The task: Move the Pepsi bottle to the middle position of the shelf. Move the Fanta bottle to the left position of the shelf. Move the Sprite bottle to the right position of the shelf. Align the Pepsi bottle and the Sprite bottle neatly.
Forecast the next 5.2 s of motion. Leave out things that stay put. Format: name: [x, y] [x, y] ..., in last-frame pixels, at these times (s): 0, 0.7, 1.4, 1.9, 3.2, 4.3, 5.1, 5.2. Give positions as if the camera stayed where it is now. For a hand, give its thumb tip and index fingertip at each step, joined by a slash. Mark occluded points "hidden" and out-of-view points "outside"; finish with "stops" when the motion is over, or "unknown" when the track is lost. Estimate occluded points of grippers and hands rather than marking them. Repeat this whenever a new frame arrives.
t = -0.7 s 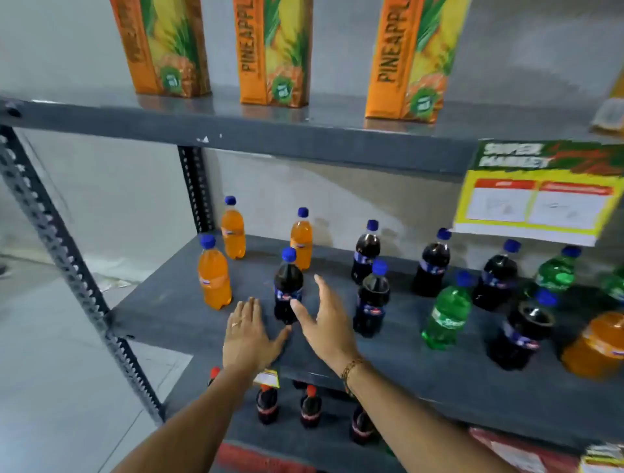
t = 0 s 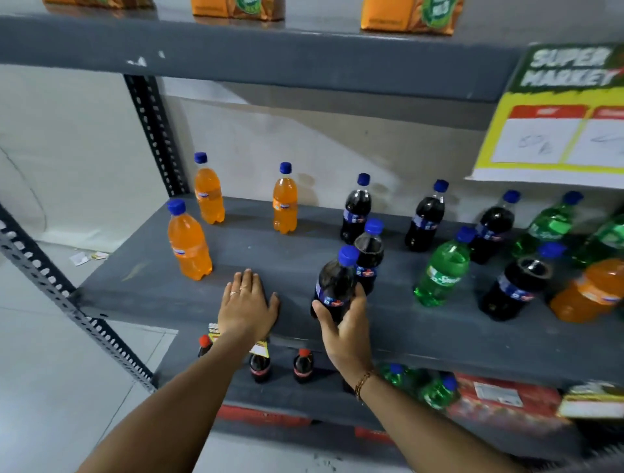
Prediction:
Pepsi bottle: [335, 287] [407, 281] stops
orange Fanta bottle: [592, 291] [592, 291] [600, 289] [510, 338] [283, 250] stops
green Sprite bottle: [444, 269] [444, 269] [444, 269] [444, 269] [444, 269] [590, 324] [603, 289] [603, 289]
left hand: [276, 289]/[252, 268] [334, 295]/[309, 273] [347, 298]/[317, 280] [327, 292]/[304, 269] [328, 322]/[321, 315] [351, 305]/[331, 280] stops
right hand: [315, 300]/[343, 273] [448, 303]/[459, 303] [559, 303]/[593, 301] [462, 341]/[480, 327] [413, 304]/[410, 316] [549, 337]/[588, 330] [462, 316]/[490, 290] [408, 315]/[441, 281]

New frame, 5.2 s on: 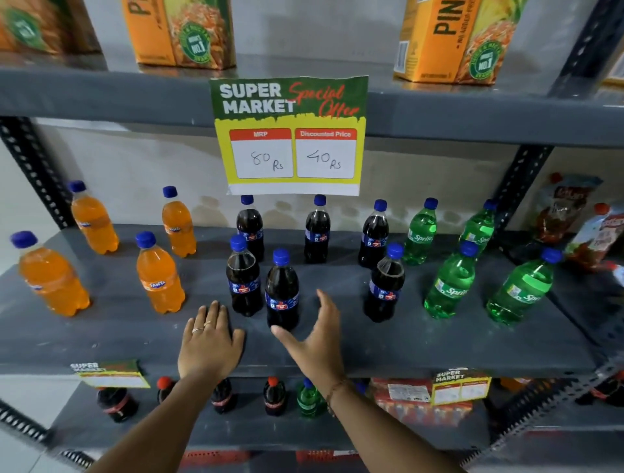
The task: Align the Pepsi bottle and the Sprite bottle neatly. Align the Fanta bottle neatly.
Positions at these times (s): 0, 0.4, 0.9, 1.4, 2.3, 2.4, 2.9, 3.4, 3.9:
Pepsi bottle: [282, 292] [320, 280] stops
green Sprite bottle: [451, 282] [451, 282] [451, 282] [451, 282] [445, 282] [445, 282] [446, 294] stops
left hand: [238, 321]/[220, 298] [246, 320]/[218, 295] [254, 304]/[236, 290] [325, 339]/[324, 318] [390, 314]/[371, 288] [386, 318]/[362, 290] [163, 320]/[154, 324] [80, 303]/[60, 289] [75, 301]/[62, 291]
right hand: [272, 326]/[313, 289] [307, 308]/[324, 288] [309, 307]/[328, 287] [410, 307]/[425, 312] [422, 305]/[454, 295] [425, 309]/[463, 300] [210, 342]/[215, 343] [149, 303]/[177, 278] [130, 305]/[159, 283]

